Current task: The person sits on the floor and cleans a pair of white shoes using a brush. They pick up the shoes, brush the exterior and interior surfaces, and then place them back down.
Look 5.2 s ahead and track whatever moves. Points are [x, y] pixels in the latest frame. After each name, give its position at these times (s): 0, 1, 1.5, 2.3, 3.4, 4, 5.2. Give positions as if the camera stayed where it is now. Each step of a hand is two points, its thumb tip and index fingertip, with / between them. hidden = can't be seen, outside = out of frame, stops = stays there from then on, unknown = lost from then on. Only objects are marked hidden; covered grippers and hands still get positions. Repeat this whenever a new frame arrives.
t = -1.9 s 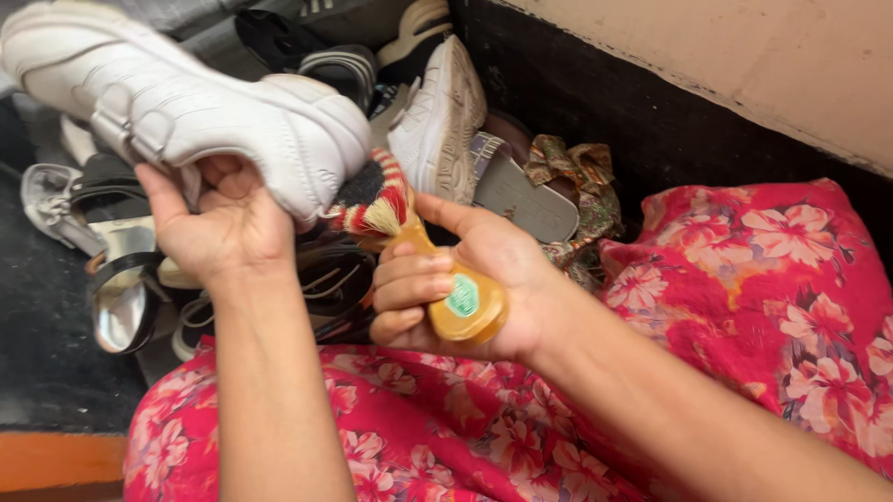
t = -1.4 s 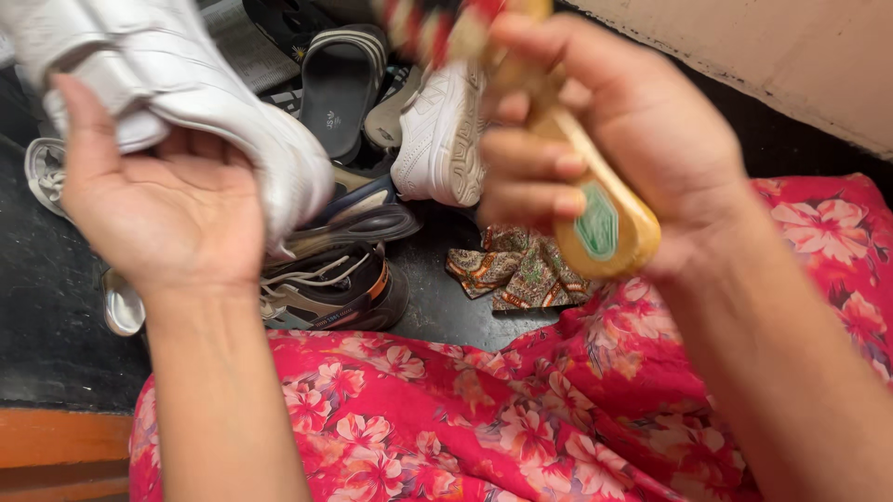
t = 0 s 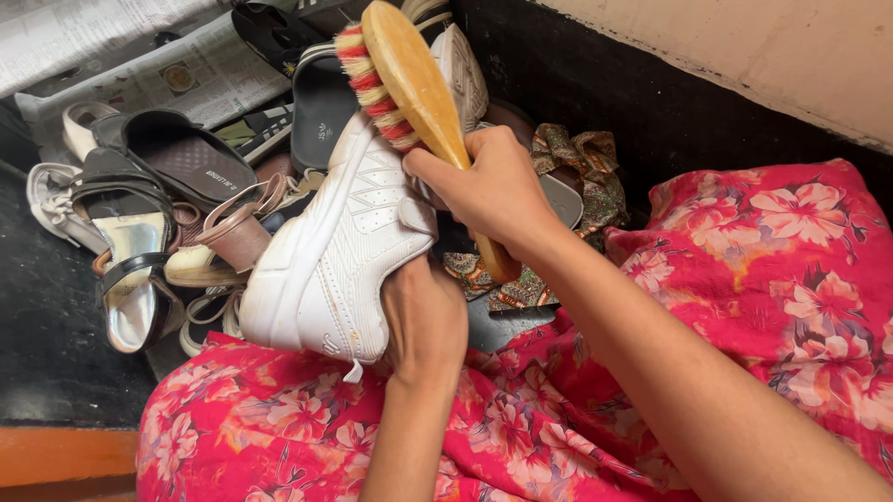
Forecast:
white sneaker with velcro straps: [342, 244] [261, 138] [289, 248] [303, 247] [263, 174] [314, 206] [294, 222]
wooden shoe brush: [430, 119] [478, 81] [377, 163] [397, 168] [470, 122] hidden hidden
left hand: [431, 266]/[425, 225] [119, 217]/[244, 134] [329, 233]/[383, 196] [330, 236]/[384, 197] [86, 277]/[242, 162] [172, 261]/[341, 170] [151, 258]/[323, 175]
right hand: [415, 165]/[439, 197] [454, 121]/[482, 141] [341, 209]/[377, 229] [358, 220]/[401, 230] [450, 147]/[455, 164] [478, 109]/[510, 107] [442, 57]/[473, 50]

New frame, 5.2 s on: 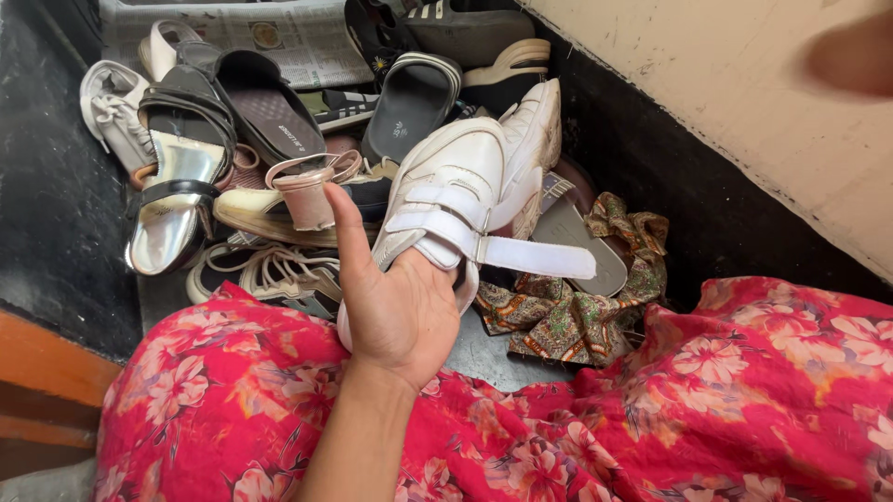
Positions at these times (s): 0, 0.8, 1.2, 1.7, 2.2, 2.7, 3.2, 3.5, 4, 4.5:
white sneaker with velcro straps: [440, 209] [476, 172] [485, 220] [502, 225] [492, 223] [431, 201] [440, 203] [442, 218] [459, 199] [433, 196]
wooden shoe brush: hidden [570, 152] [536, 150] [584, 151] [566, 137] [532, 158] [544, 155] [557, 160] [611, 140] [541, 158]
left hand: [325, 197]/[466, 177] [348, 171]/[502, 134] [472, 166]/[522, 150] [573, 328]/[543, 255] [585, 298]/[544, 222] [563, 284]/[509, 198] [552, 314]/[502, 225] [492, 359]/[489, 253] [520, 303]/[501, 208] [505, 289]/[496, 206]
right hand: [611, 115]/[632, 118] [540, 215]/[555, 192] [531, 219]/[528, 206] [568, 214]/[575, 218] [529, 209]/[542, 189] [521, 227]/[526, 239] [518, 226]/[525, 232] [534, 219]/[560, 229] [565, 195]/[568, 196] [532, 210]/[530, 222]

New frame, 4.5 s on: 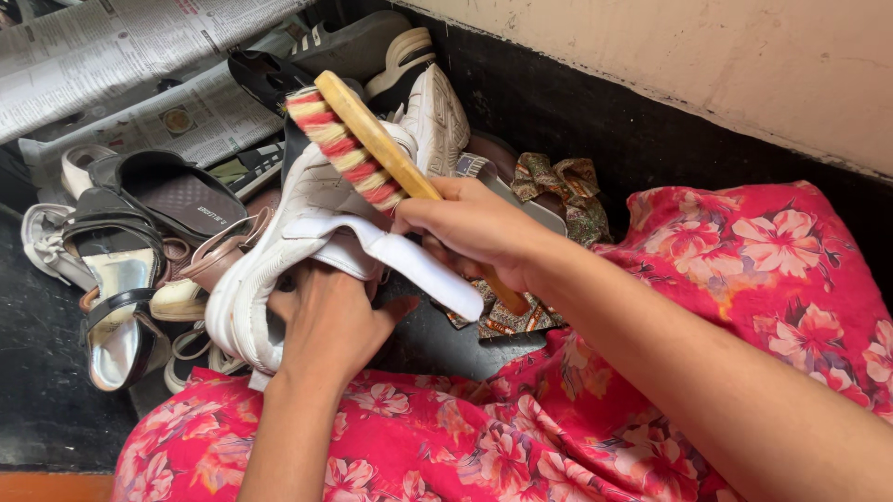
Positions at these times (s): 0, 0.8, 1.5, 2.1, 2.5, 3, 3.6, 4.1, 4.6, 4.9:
white sneaker with velcro straps: [310, 240] [304, 248] [342, 259] [352, 260] [400, 261] [428, 263] [301, 203] [324, 234] [323, 230] [331, 240]
wooden shoe brush: [388, 170] [370, 171] [445, 173] [414, 165] [481, 117] [446, 122] [373, 185] [420, 216] [425, 257] [389, 167]
left hand: [417, 301]/[381, 224] [380, 289]/[365, 229] [458, 305]/[422, 234] [444, 284]/[412, 239] [393, 264]/[326, 251] [388, 215]/[383, 198] [204, 167]/[249, 123] [227, 214]/[263, 175] stops
right hand: [399, 223]/[404, 234] [356, 270]/[369, 215] [402, 156]/[394, 210] [416, 236]/[421, 240] [434, 161]/[428, 188] [406, 157]/[408, 196] [374, 207]/[397, 124] [412, 237]/[387, 157] [439, 281]/[407, 216] [409, 194]/[397, 117]

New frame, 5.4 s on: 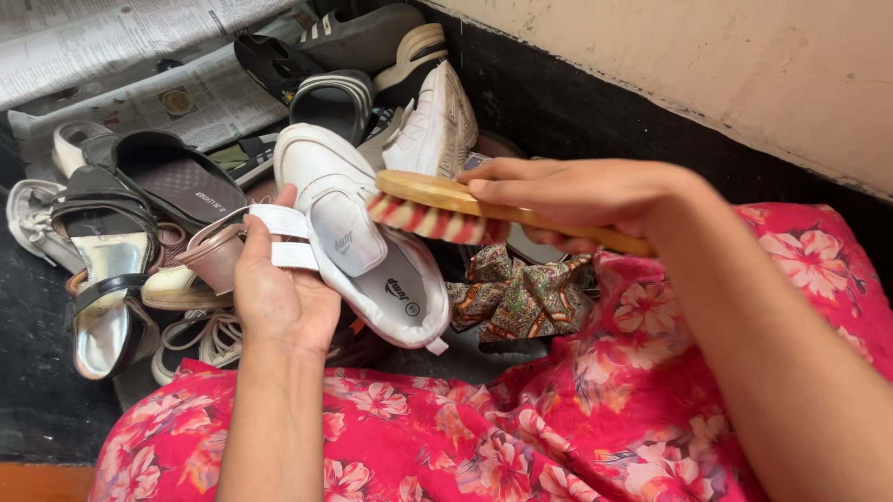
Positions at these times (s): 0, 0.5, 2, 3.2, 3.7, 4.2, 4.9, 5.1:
white sneaker with velcro straps: [356, 237] [399, 233] [220, 185] [408, 276] [415, 240] [404, 209] [396, 254] [389, 252]
wooden shoe brush: [481, 209] [417, 139] [387, 188] [353, 171] [491, 111] [471, 89] [353, 208] [402, 152]
left hand: [247, 217]/[296, 182] [287, 196]/[340, 164] [106, 238]/[133, 196] [292, 177]/[302, 151] [328, 227]/[360, 234] [311, 187]/[422, 233] [307, 210]/[322, 190] [349, 248]/[331, 210]
right hand: [476, 193]/[467, 182] [422, 150]/[431, 102] [409, 221]/[387, 145] [399, 240]/[391, 120] [429, 150]/[447, 157] [406, 155]/[421, 139] [396, 262]/[390, 212] [436, 216]/[443, 158]

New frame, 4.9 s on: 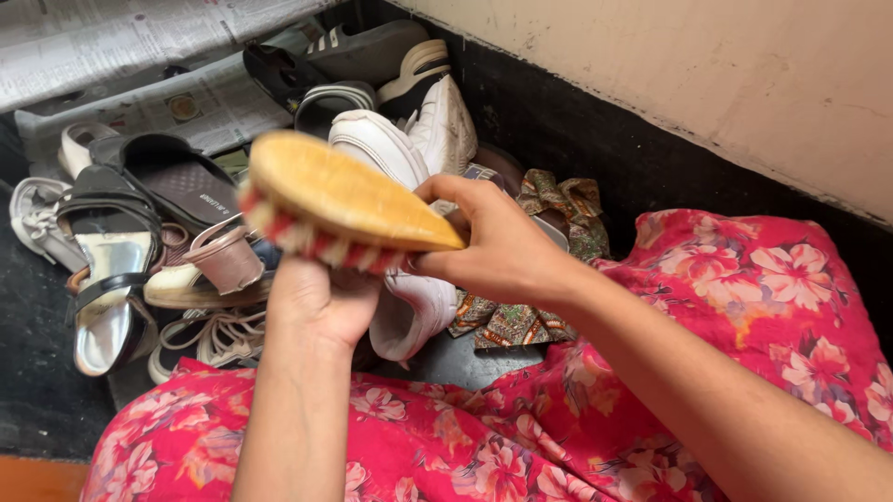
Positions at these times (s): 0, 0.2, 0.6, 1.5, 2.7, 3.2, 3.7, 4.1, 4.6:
white sneaker with velcro straps: [405, 258] [398, 256] [399, 261] [391, 244] [391, 258] [348, 183] [336, 143] [313, 112] [317, 143]
wooden shoe brush: [370, 209] [419, 159] [378, 220] [357, 237] [376, 187] [351, 117] [361, 100] [416, 185] [406, 179]
left hand: [321, 210]/[337, 192] [359, 249]/[344, 211] [356, 265]/[354, 228] [227, 247]/[325, 205] [437, 324]/[421, 297] [307, 144]/[345, 145] [265, 138]/[299, 114] [259, 157]/[272, 115] [270, 190]/[286, 151]
right hand: [409, 264]/[404, 215] [450, 221]/[458, 167] [412, 237]/[413, 198] [399, 236]/[381, 200] [395, 218]/[398, 157] [396, 177]/[400, 59] [380, 130]/[412, 31] [443, 216]/[448, 175] [431, 189]/[438, 143]

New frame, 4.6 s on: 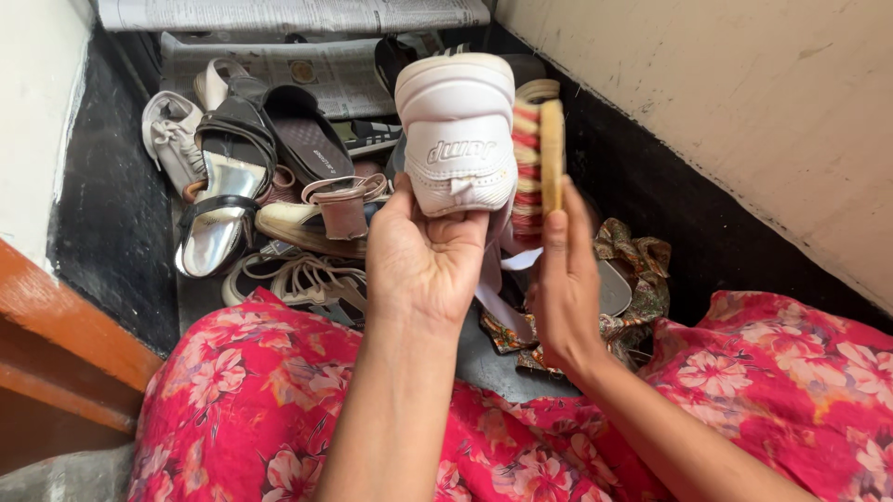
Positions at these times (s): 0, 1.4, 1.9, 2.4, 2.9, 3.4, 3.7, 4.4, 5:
white sneaker with velcro straps: [458, 146] [509, 125] [439, 219] [448, 228] [450, 243] [437, 243] stops
wooden shoe brush: [541, 195] [638, 178] [622, 253] stops
left hand: [404, 176]/[430, 147] [541, 94]/[529, 114] [463, 302]/[444, 281] [444, 253]/[434, 222] [440, 181]/[427, 174] [433, 193]/[425, 176] [434, 210]/[434, 191] [422, 215]/[420, 191] [418, 211]/[416, 193]
right hand: [558, 210]/[562, 174] [634, 193]/[670, 159] [522, 238]/[543, 207] [468, 207]/[502, 160] [479, 183]/[475, 206] [471, 220]/[470, 237] [501, 220]/[489, 239] [498, 235]/[460, 218] [467, 269]/[466, 231]

